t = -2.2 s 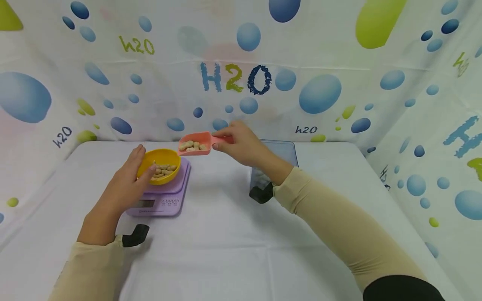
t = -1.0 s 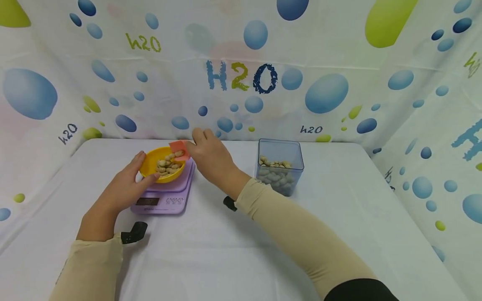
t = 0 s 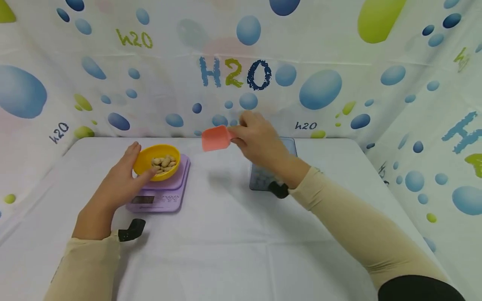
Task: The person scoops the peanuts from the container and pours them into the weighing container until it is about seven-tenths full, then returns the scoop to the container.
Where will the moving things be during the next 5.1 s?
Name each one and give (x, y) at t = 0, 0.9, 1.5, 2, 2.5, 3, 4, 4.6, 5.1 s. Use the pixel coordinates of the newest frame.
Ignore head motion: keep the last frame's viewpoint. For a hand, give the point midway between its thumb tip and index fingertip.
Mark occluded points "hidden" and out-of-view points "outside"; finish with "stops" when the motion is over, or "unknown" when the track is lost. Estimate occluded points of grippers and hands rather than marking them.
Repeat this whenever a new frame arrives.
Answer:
pink plastic scoop: (217, 138) (286, 150) (276, 158) (275, 157) (274, 156) (274, 153) (274, 151) (277, 150) (278, 149)
left hand: (143, 156) (248, 149) (255, 150) (255, 150) unknown
right hand: (223, 136) (287, 145) (277, 158) (275, 159) (276, 156) (276, 152) (279, 149) (284, 149) (285, 148)

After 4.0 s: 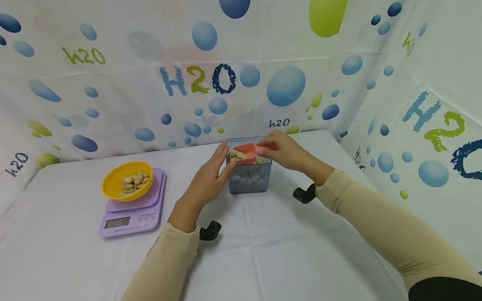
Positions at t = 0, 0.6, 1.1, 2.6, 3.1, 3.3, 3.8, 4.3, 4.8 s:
pink plastic scoop: (246, 153) (249, 151) (249, 150) (204, 149) (176, 154) (161, 161) (137, 170) (132, 173) (132, 171)
right hand: (251, 150) (256, 150) (256, 148) (213, 145) (183, 150) (170, 156) (143, 167) (136, 170) (135, 165)

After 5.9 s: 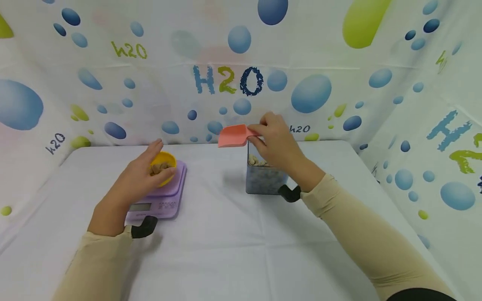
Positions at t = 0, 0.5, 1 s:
pink plastic scoop: (234, 135) (271, 148) (264, 159)
left hand: (164, 154) (229, 157) (248, 159)
right hand: (241, 134) (278, 146) (269, 158)

